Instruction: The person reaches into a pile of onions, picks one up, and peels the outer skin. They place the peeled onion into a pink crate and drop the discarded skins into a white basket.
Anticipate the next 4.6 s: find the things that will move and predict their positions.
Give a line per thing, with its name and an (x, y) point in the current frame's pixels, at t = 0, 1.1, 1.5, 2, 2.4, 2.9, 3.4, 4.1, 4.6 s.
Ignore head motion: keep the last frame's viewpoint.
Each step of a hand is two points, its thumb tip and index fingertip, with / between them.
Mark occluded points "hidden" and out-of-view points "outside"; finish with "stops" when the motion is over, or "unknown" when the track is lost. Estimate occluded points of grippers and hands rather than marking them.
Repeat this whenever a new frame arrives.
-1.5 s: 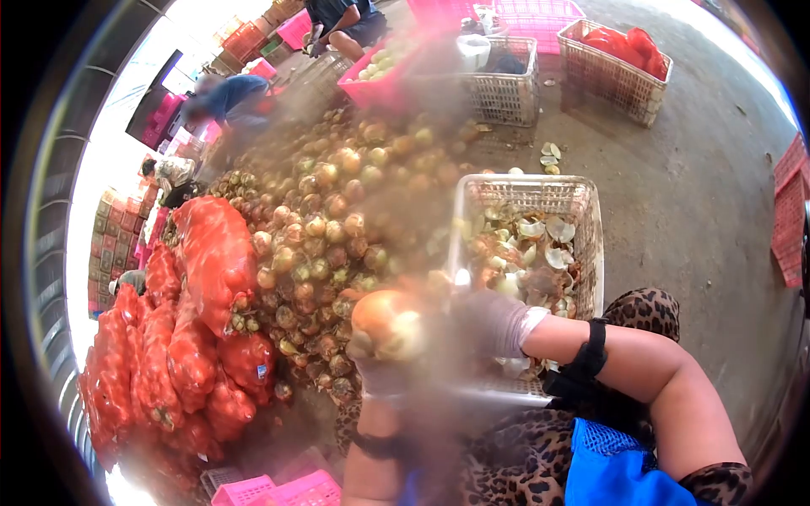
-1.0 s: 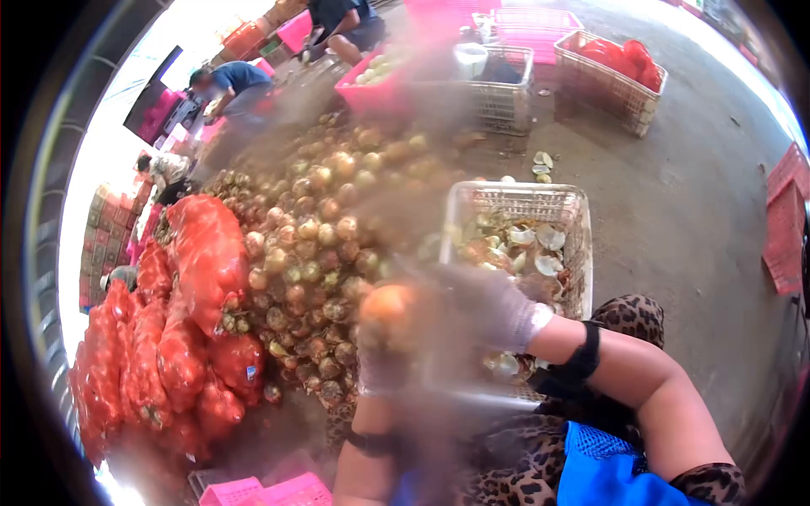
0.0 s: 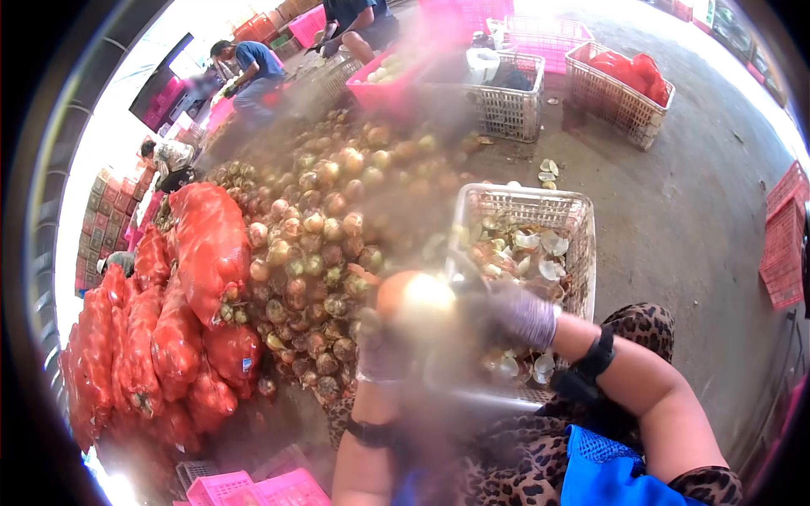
large yellow onion: (415, 304) (440, 293) (432, 280) (425, 280) (398, 279) (414, 275) (426, 279) (441, 315) (492, 341)
small peeling knife: (463, 269) (468, 261) (470, 256) (454, 285) (441, 309) (449, 296) (469, 274) (498, 243) hidden
left hand: (372, 313)/(409, 269) (446, 319)/(432, 264) (435, 304)/(417, 264) (402, 277)/(415, 263) (359, 277)/(392, 264) (414, 276)/(414, 259) (402, 272)/(427, 262) (403, 298)/(453, 283) (483, 331)/(490, 281)
right hand: (463, 306)/(462, 277) (481, 302)/(472, 248) (469, 306)/(465, 299) (464, 332)/(464, 314) (467, 316)/(460, 279) (474, 294)/(466, 250) (477, 271)/(474, 239) (491, 279)/(480, 255) (501, 271)/(495, 246)

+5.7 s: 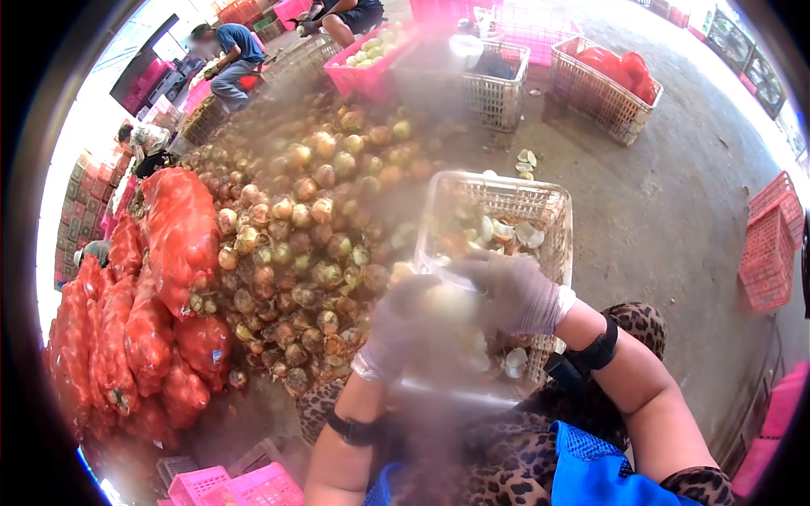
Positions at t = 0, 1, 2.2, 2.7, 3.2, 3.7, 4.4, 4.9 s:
large yellow onion: (447, 310) (449, 300) outside hidden hidden hidden hidden hidden
yellow onion: hidden hidden hidden hidden hidden (325, 288) (370, 278) (366, 283)
small peeling knife: (451, 277) (478, 257) hidden (450, 270) (460, 267) (401, 273) (430, 273) (426, 273)
left hand: (436, 323)/(435, 280) (440, 322)/(445, 281) outside (322, 307)/(319, 297) (382, 287)/(373, 271) (332, 313)/(320, 267) (388, 307)/(368, 244) (402, 311)/(359, 244)
right hand: (462, 314)/(458, 280) (464, 308)/(459, 279) (454, 328)/(448, 315) (453, 298)/(451, 283) (460, 294)/(454, 277) (406, 311)/(398, 288) (451, 323)/(440, 300) (434, 324)/(436, 309)

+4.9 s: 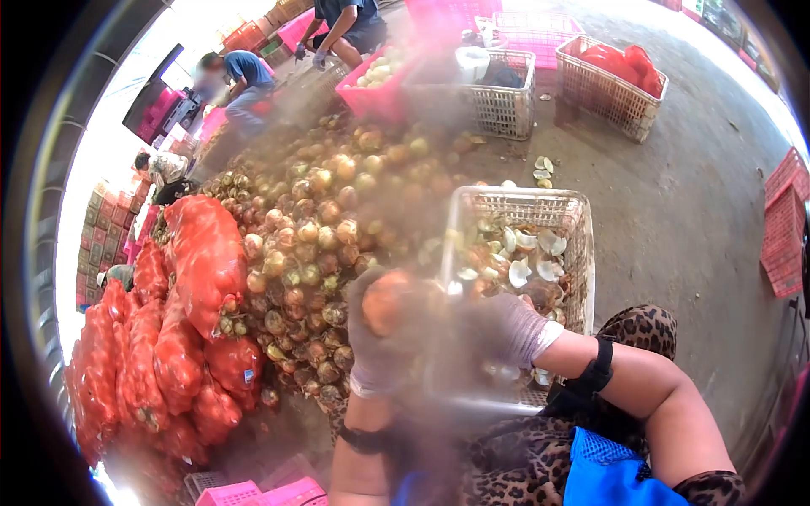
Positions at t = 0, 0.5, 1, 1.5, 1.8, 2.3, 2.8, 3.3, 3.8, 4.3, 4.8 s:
yellow onion: (395, 304) (419, 325) (420, 324) (435, 322) (435, 321) (439, 319) (445, 288) (462, 305) (448, 290) (443, 292) (456, 301)
small peeling knife: (452, 290) hidden hidden hidden hidden (505, 258) (498, 261) (490, 266) (479, 271) hidden hidden
left hand: (430, 328)/(387, 268) (383, 324)/(429, 292) (393, 330)/(420, 296) (451, 317)/(457, 296) (452, 329)/(457, 306) (424, 340)/(433, 292) (461, 300)/(434, 256) (438, 313)/(427, 274) (467, 316)/(436, 258) (470, 316)/(432, 264) (471, 325)/(445, 271)
right hand: (462, 337)/(463, 323) (475, 329)/(475, 312) (473, 355)/(460, 346) (462, 342)/(456, 319) (470, 324)/(466, 308) (510, 277)/(517, 271) (475, 292)/(468, 256) (475, 319)/(466, 270) (468, 312)/(459, 257) (477, 311)/(467, 260) (482, 302)/(474, 258)

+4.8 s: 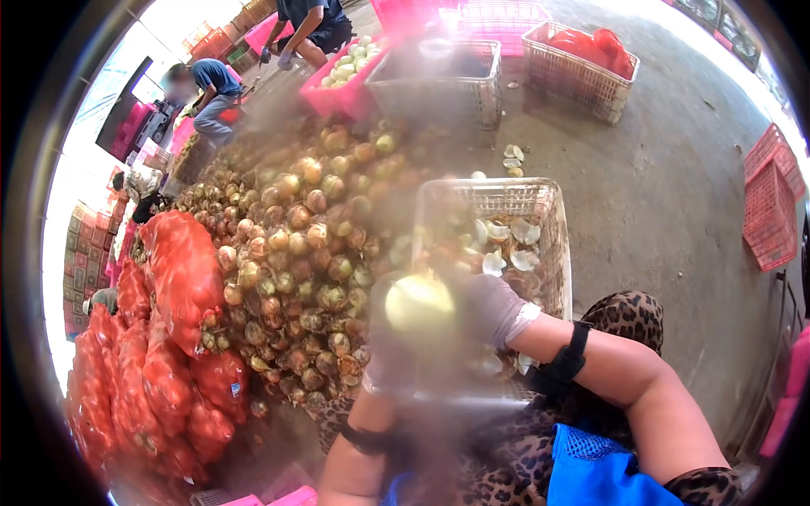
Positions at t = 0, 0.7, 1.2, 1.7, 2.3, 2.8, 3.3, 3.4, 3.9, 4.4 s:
yellow onion: (419, 305) (410, 282) (358, 280) (414, 284) (451, 285) (424, 292) (444, 284) (441, 289) (412, 303) (426, 323)
small peeling knife: hidden hidden (416, 289) (444, 272) (483, 248) (466, 257) (455, 268) (452, 271) (439, 283) hidden
left hand: (435, 330)/(406, 274) (393, 292)/(386, 260) (328, 287)/(363, 264) (401, 299)/(388, 258) (459, 326)/(419, 257) (428, 320)/(414, 258) (465, 313)/(427, 264) (451, 318)/(425, 265) (431, 331)/(404, 277) (435, 351)/(412, 295)
right hand: (451, 301)/(439, 257) (449, 309)/(444, 292) (455, 308)/(434, 295) (443, 313)/(432, 286) (463, 283)/(458, 265) (453, 302)/(449, 285) (447, 300)/(449, 266) (450, 301)/(449, 259) (449, 316)/(429, 263) (468, 314)/(454, 273)

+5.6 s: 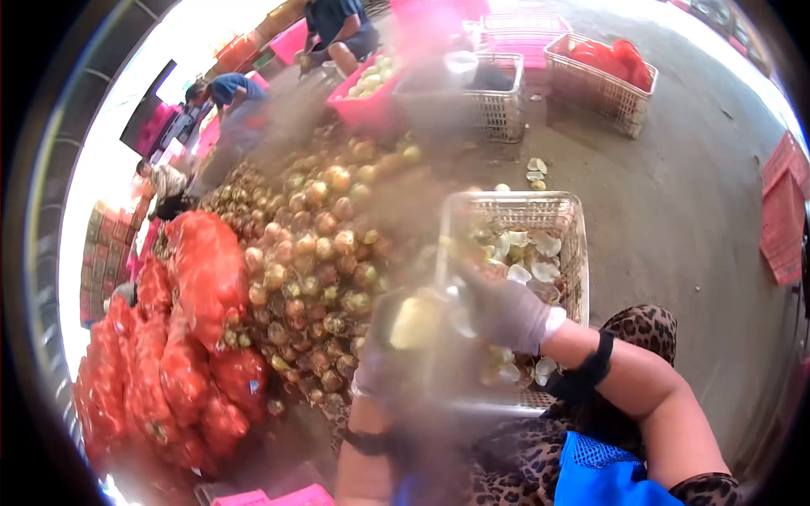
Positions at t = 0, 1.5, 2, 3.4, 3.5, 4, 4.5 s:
small peeling knife: (454, 291) hidden (485, 272) hidden hidden hidden hidden
white plastic basket with onion skins: (511, 297) (511, 297) (511, 297) (536, 283) (516, 283) (501, 288) (503, 278)
left hand: (431, 355)/(415, 293) (359, 348)/(353, 345) (405, 270)/(406, 263) (420, 280)/(417, 269) (412, 283)/(408, 274) (383, 290)/(385, 287) (360, 291)/(353, 273)
right hand: (464, 320)/(460, 271) (447, 396)/(443, 391) (477, 301)/(473, 283) (568, 233)/(564, 210) (552, 226)/(547, 205) (536, 218)/(529, 200) (544, 215)/(539, 200)

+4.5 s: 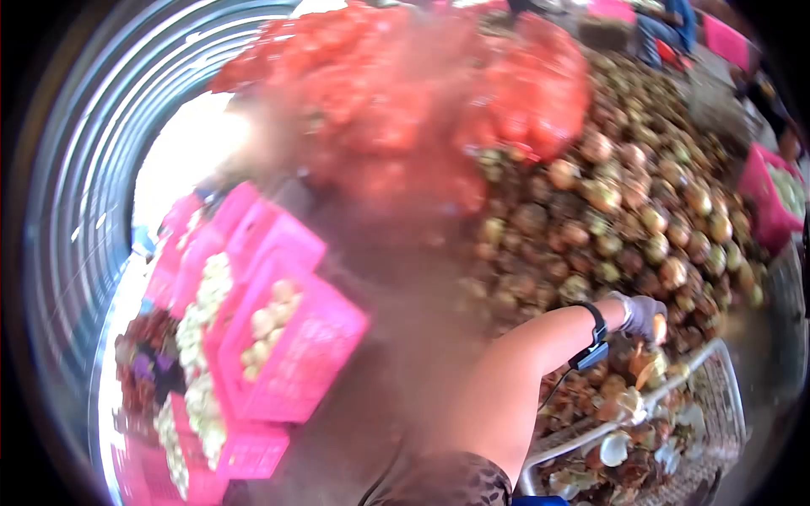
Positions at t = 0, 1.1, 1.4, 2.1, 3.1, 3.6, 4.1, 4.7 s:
orange-skinned onion: (656, 329) outside outside outside outside outside (549, 499) outside
left hand: (648, 351)/(659, 326) outside outside outside/(603, 498) outside outside/(584, 476) outside/(585, 456) outside/(493, 480)
right hand: (706, 481)/(719, 470) outside outside outside outside outside (558, 500)/(571, 481) outside/(526, 504)

